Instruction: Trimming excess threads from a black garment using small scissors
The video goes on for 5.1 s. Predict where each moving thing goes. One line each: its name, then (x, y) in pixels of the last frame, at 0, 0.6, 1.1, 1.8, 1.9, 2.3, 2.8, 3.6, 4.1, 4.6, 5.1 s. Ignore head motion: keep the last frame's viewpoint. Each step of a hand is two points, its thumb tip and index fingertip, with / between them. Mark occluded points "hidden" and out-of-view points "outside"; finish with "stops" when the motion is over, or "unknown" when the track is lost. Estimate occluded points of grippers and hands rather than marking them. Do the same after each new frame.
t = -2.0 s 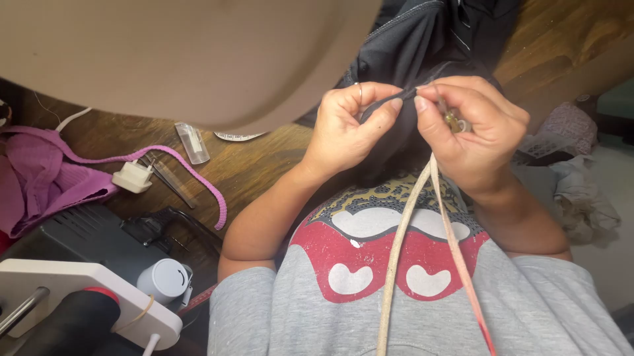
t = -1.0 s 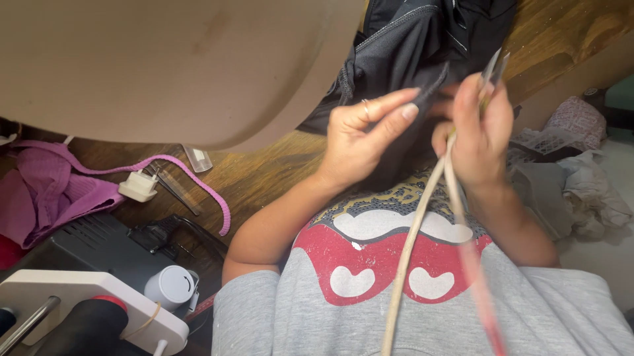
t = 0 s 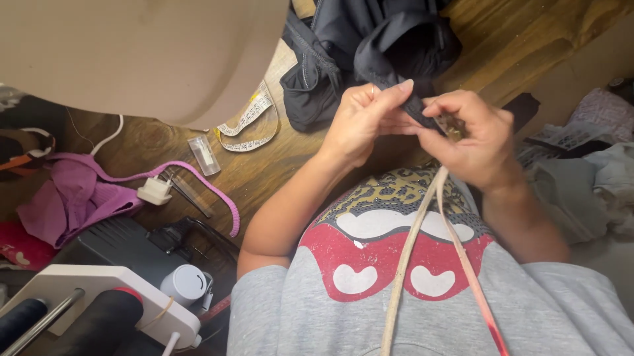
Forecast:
small yellow-green thread snips: (449, 124) (439, 131) (439, 121) (439, 121) (438, 120) (440, 119) (441, 129) (443, 141) (443, 145) (441, 144) (465, 140)
left hand: (415, 85)/(402, 114) (408, 75)/(430, 96) (411, 80)/(422, 103) (413, 81)/(423, 104) (413, 80)/(423, 103) (418, 84)/(425, 105) (409, 96)/(406, 110) (422, 103)/(423, 113) (419, 104)/(422, 112) (414, 112)/(417, 121) (413, 109)/(413, 132)
right hand: (417, 123)/(432, 114) (431, 126)/(420, 145) (429, 113)/(421, 145) (428, 113)/(421, 146) (429, 114)/(420, 147) (431, 114)/(415, 137) (444, 105)/(424, 138) (446, 116)/(435, 152) (448, 117)/(429, 157) (444, 118)/(434, 159) (435, 127)/(442, 114)

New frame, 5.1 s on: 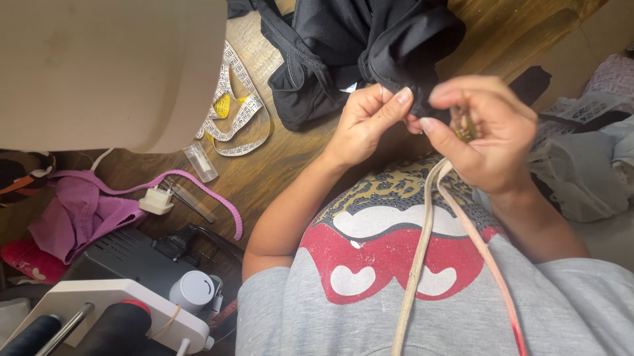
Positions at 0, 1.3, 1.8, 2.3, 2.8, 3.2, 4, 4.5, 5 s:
black garment: (362, 49) (377, 33) (371, 38) (361, 42) (368, 40) stops
small yellow-green thread snips: (464, 127) (461, 88) (451, 103) (432, 101) (430, 105) (432, 108) (429, 112) (425, 112) (434, 118)
left hand: (406, 98)/(410, 121) (410, 102)/(412, 96) (403, 88)/(407, 82) (404, 89)/(408, 79) (409, 92)/(413, 83) (410, 96)/(413, 85) (409, 89)/(413, 80) (409, 91)/(414, 80) (411, 92)/(414, 87)
right hand: (430, 115)/(438, 101) (428, 79)/(429, 83) (455, 105)/(429, 116) (428, 107)/(435, 95) (417, 108)/(425, 115) (416, 107)/(423, 118) (424, 111)/(418, 104) (425, 110)/(418, 106) (432, 112)/(424, 107)

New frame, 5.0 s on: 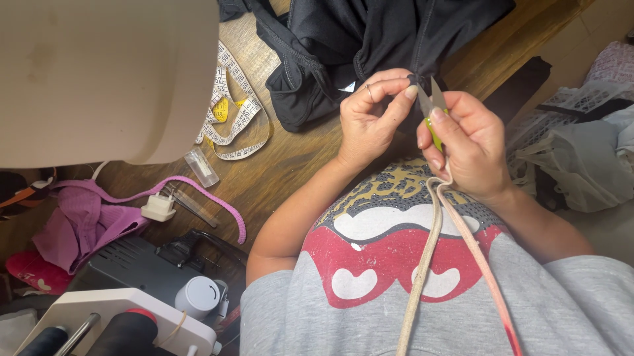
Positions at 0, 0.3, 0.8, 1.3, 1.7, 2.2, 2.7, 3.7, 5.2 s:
black garment: (369, 42) (367, 43) (368, 44) (370, 45) (374, 45) (376, 47) stops
small yellow-green thread snips: (435, 117) (443, 120) (437, 117) (445, 119) (469, 132) (451, 124) (465, 129) (468, 109) (460, 127)
left hand: (411, 91)/(414, 86) (413, 92)/(413, 86) (412, 94)/(414, 85) (413, 98)/(416, 92) (413, 103)/(411, 97) (419, 106)/(424, 101) (418, 110)/(426, 104) (426, 116)/(426, 114) (426, 116)/(433, 109)
right hand: (434, 111)/(425, 106) (444, 106)/(434, 111) (439, 104)/(423, 110) (444, 104)/(431, 113) (471, 121)/(454, 130) (446, 112)/(446, 130) (459, 115)/(455, 125) (435, 111)/(442, 95) (448, 115)/(456, 129)

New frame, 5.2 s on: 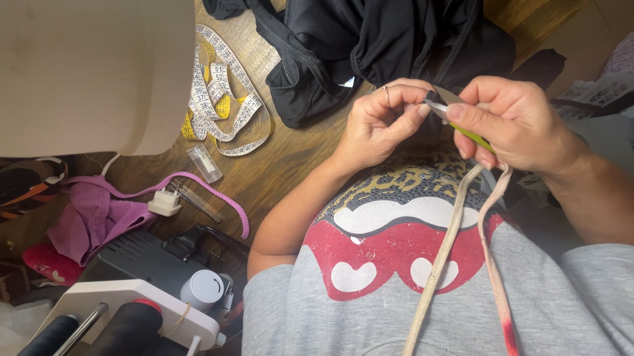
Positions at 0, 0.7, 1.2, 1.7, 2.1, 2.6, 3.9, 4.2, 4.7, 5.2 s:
black garment: (378, 44) (381, 47) (380, 46) (382, 48) (379, 50) (378, 53) (372, 52) (371, 52) (360, 46) (363, 55)
small yellow-green thread snips: (461, 121) (455, 119) (451, 120) (454, 125) (449, 126) (449, 126) (448, 102) (444, 94) (463, 57) (491, 72)
left hand: (426, 110)/(433, 103) (423, 106)/(432, 99) (424, 114)/(433, 104) (422, 120)/(429, 108) (423, 122)/(435, 113) (423, 124)/(434, 115) (417, 116)/(408, 128) (410, 115)/(406, 123) (406, 103)/(411, 97) (385, 110)/(358, 85)
right hand: (448, 109)/(457, 123) (444, 105)/(454, 112) (442, 108)/(452, 116) (446, 114)/(455, 118) (442, 113)/(453, 118) (443, 114)/(454, 119) (423, 102)/(431, 100) (422, 97)/(429, 97) (411, 66)/(439, 60) (452, 70)/(450, 76)

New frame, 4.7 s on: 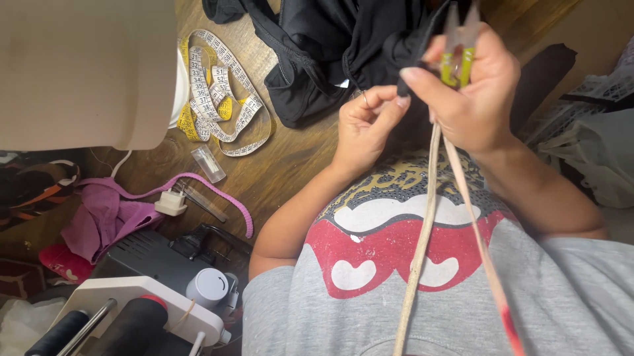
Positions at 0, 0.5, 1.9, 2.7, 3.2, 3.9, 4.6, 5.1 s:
black garment: (357, 47) (361, 56) (347, 39) (352, 100) (360, 80) (364, 50) (368, 58) (369, 55)
small yellow-green thread snips: (458, 54) (488, 69) (358, 65) (381, 65) (407, 48) (374, 85) (389, 115) (387, 116)
left hand: (404, 102)/(409, 96) (383, 110)/(356, 85) (335, 96)/(313, 77) (329, 99)/(335, 110) (332, 102)/(342, 104) (326, 97)/(341, 99) (340, 102)/(345, 95) (340, 100)/(339, 93)
right hand: (406, 65)/(434, 59) (449, 68)/(447, 74) (331, 76)/(335, 66) (343, 69)/(355, 78) (375, 54)/(389, 59) (349, 88)/(354, 93) (384, 93)/(379, 128) (378, 95)/(379, 130)

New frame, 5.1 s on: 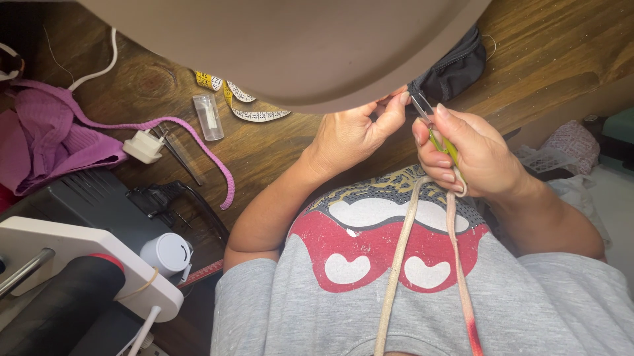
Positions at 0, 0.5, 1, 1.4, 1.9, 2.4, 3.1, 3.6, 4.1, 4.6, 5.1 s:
black garment: (453, 65) (450, 57) (447, 54) (445, 56) (437, 53) (436, 53) (433, 51) (430, 53) stops
small yellow-green thread snips: (436, 131) (436, 126) (439, 129) (441, 134) (445, 134) (444, 133) (442, 133) (441, 140) (441, 140) (439, 145) (436, 143)
left hand: (402, 99)/(402, 91) (400, 101)/(396, 106) (402, 107)/(399, 114) (411, 107)/(409, 119) (410, 108)/(407, 115) (416, 112)/(410, 117) (413, 106)/(414, 111) (417, 114)/(418, 116) (417, 114)/(415, 121) (420, 120)/(419, 124) (428, 127)/(418, 119)
right hand: (437, 107)/(420, 142) (427, 104)/(424, 137) (427, 109)/(433, 142) (433, 114)/(437, 150) (438, 110)/(432, 147) (440, 109)/(431, 142) (433, 110)/(434, 144) (433, 118)/(436, 153) (436, 115)/(431, 151) (439, 118)/(429, 155) (439, 117)/(424, 151)

